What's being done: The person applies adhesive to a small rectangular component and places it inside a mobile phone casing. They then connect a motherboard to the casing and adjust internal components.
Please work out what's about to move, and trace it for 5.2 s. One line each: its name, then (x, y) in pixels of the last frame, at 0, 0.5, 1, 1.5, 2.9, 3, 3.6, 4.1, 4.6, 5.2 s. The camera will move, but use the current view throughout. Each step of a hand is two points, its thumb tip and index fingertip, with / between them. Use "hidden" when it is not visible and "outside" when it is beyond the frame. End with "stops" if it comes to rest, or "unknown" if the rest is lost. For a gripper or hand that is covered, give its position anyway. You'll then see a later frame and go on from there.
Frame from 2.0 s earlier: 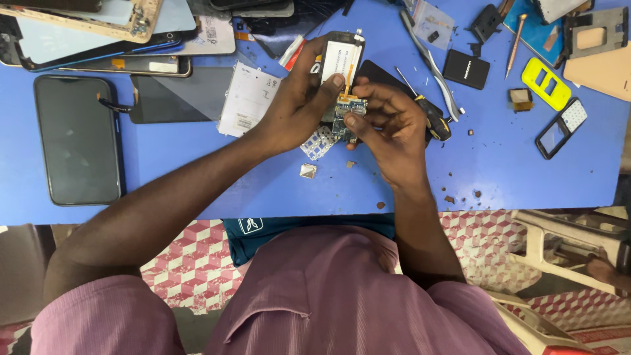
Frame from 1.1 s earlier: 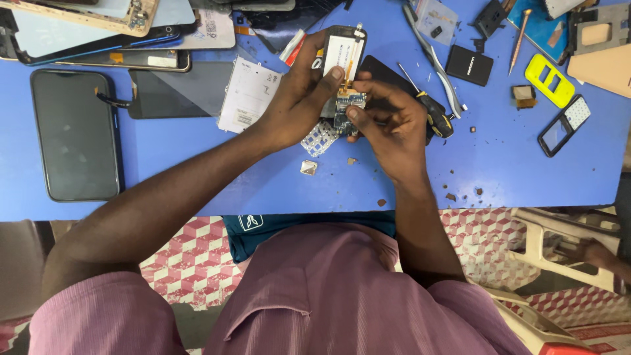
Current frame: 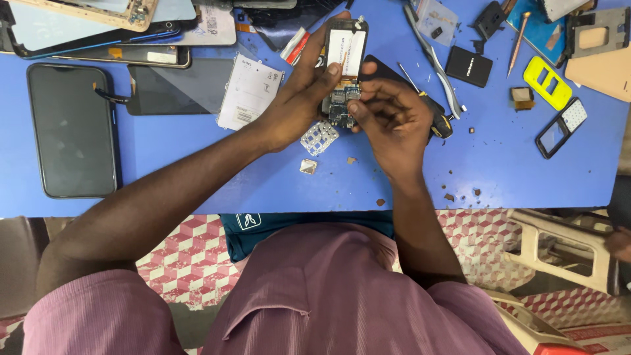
black phone casing with white display back: (343, 65) (344, 63) (344, 67) (343, 67) (346, 71) (347, 71) (342, 68) (334, 59) stops
small motherboard with orange flex cable: (344, 106) (344, 102) (345, 105) (346, 108) (343, 103) (344, 102) (339, 98) (334, 88) stops
left hand: (334, 64)/(343, 17) (337, 64)/(340, 16) (335, 83)/(342, 13) (335, 84)/(340, 18) (339, 87)/(347, 28) (338, 88)/(347, 27) (332, 109)/(340, 24) (327, 94)/(325, 13) (330, 97)/(323, 12) (323, 81)/(323, 13)
right hand: (354, 104)/(366, 84) (358, 100)/(367, 87) (360, 101)/(367, 88) (362, 104)/(367, 92) (361, 98)/(368, 87) (361, 97)/(368, 86) (360, 97)/(368, 86) (354, 109)/(349, 75) (339, 120)/(339, 93) (341, 120)/(337, 93)

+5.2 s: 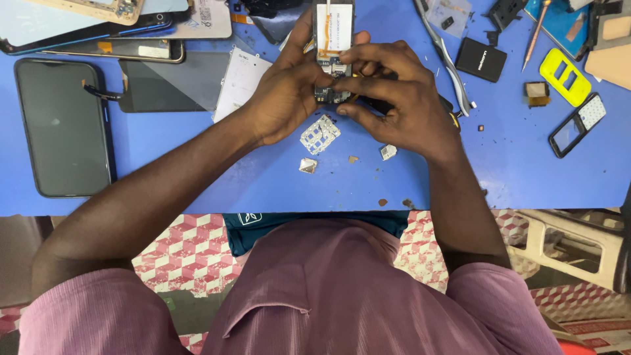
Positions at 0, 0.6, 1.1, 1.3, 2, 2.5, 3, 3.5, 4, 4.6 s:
left hand: (324, 73)/(325, 1) (317, 74)/(328, 2) (323, 57)/(321, 3) (332, 70)/(322, 2) (333, 84)/(323, 5) (329, 67)/(323, 6) (328, 71)/(324, 7) (327, 70)/(326, 7) (323, 69)/(324, 9) (329, 69)/(322, 12)
right hand: (343, 114)/(338, 85) (347, 110)/(350, 83) (359, 92)/(363, 78) (351, 97)/(352, 89) (343, 113)/(344, 91) (341, 115)/(345, 92) (346, 108)/(346, 93) (339, 112)/(346, 94) (341, 111)/(344, 93) (348, 104)/(347, 90)

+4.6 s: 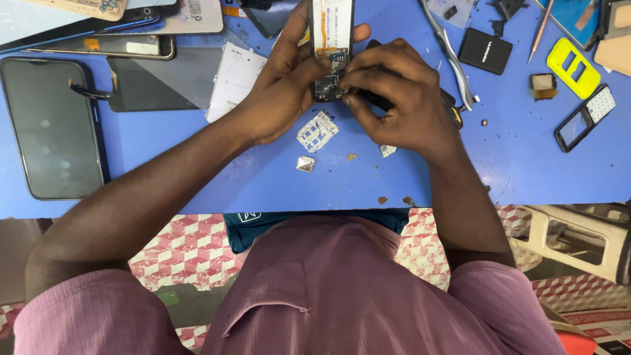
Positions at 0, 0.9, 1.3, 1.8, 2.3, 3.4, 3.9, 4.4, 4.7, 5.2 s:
black phone casing with white display back: (331, 47) (351, 80) (353, 90) (352, 83) (353, 86) (351, 88) (343, 82) (328, 60) (333, 55) (322, 50)
small motherboard with orange flex cable: (330, 77) (343, 109) (343, 117) (341, 111) (341, 113) (339, 117) (339, 111) (338, 93) (348, 86) (371, 77)
left hand: (327, 60)/outside (343, 98)/(357, 33) (341, 108)/(363, 38) (339, 98)/(353, 32) (342, 103)/(358, 35) (343, 107)/(357, 36) (335, 101)/(350, 22) (326, 87)/outside (334, 76)/outside (326, 68)/outside
right hand: (347, 96)/(346, 82) (373, 55)/(397, 5) (371, 58)/(398, 14) (388, 57)/(398, 32) (391, 52)/(392, 39) (386, 59)/(386, 51) (404, 51)/(420, 35) (358, 75)/(389, 37) (353, 80)/(382, 34) (372, 80)/(399, 31)

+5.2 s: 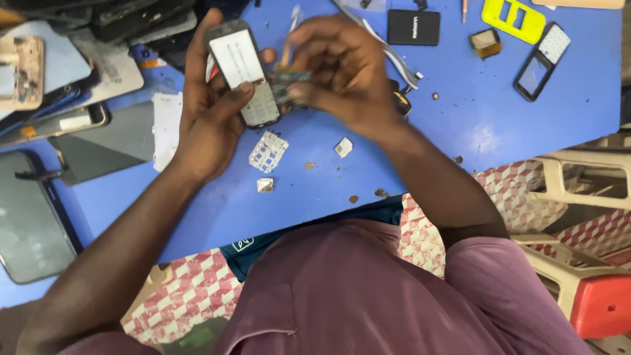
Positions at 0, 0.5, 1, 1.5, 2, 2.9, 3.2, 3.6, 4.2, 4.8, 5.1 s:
black phone casing with white display back: (243, 74) (251, 76) (251, 75) (252, 76) (254, 75) (255, 78) (254, 81) (255, 82) (240, 74) (253, 86) (267, 84)
small motherboard with orange flex cable: (288, 89) (300, 89) (285, 105) (284, 113) (285, 111) (305, 93) (314, 87) (312, 86) (308, 86) (284, 109) (277, 121)
left hand: (251, 90)/(209, 14) (256, 85)/(230, 21) (259, 87)/(231, 28) (253, 84)/(230, 31) (266, 96)/(232, 32) (258, 95)/(227, 35) (252, 86)/(228, 35) (252, 84)/(236, 39) (236, 78)/(206, 31) (256, 91)/(226, 40) (266, 89)/(237, 35)
right hand: (292, 90)/(298, 40) (309, 79)/(302, 40) (290, 99)/(274, 71) (285, 106)/(267, 76) (288, 102)/(268, 74) (312, 85)/(298, 55) (323, 75)/(307, 51) (303, 62)/(302, 38) (307, 62)/(327, 57) (292, 84)/(311, 50) (289, 93)/(296, 70)

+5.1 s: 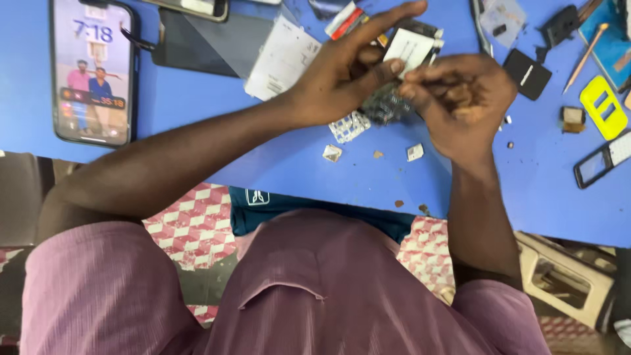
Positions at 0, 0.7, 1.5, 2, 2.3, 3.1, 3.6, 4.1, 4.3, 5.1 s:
black phone casing with white display back: (402, 65) (397, 72) (400, 71) (401, 72) (403, 72) (399, 76) (397, 79) (397, 75) (399, 72) (408, 70)
left hand: (396, 69)/(408, 9) (374, 77)/(401, 10) (379, 101)/(397, 13) (378, 101)/(398, 17) (384, 110)/(399, 14) (385, 115)/(400, 13) (367, 106)/(395, 18) (365, 90)/(386, 13) (372, 88)/(385, 10) (379, 92)/(398, 10)
right hand: (414, 83)/(439, 66) (389, 84)/(406, 79) (399, 76)/(412, 67) (394, 78)/(408, 70) (396, 76)/(410, 68) (410, 74)/(413, 68) (402, 74)/(405, 69) (388, 90)/(402, 75) (398, 78)/(414, 70) (418, 76)/(424, 54)

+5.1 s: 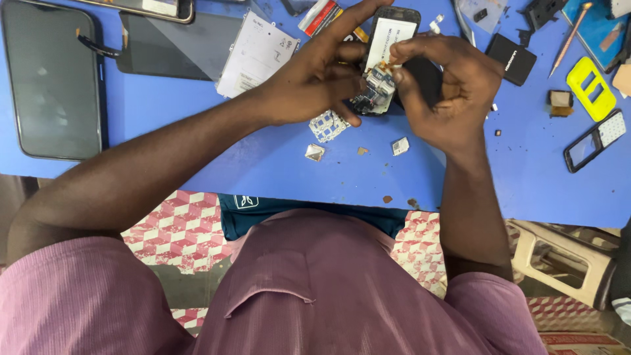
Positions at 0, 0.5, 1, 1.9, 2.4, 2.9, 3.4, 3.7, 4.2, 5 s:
black phone casing with white display back: (387, 60) (386, 60) (388, 59) (397, 56) (395, 55) (394, 55) (394, 56) (392, 55) (391, 58) (388, 73)
left hand: (360, 85)/outside (370, 80)/outside (365, 65)/(383, 19) (369, 72)/(387, 19) (370, 78)/(384, 20) (367, 97)/(384, 16) (367, 103)/(383, 16) (363, 102)/(380, 14) (367, 95)/(381, 20) (362, 105)/(382, 36)
right hand: (397, 66)/(402, 44) (393, 77)/(406, 47) (381, 70)/(389, 46) (391, 64)/(405, 48) (390, 64)/(399, 50) (389, 65)/(397, 50) (386, 67)/(396, 53) (383, 69)/(393, 53) (390, 75)/(412, 49) (419, 46)/(445, 23)

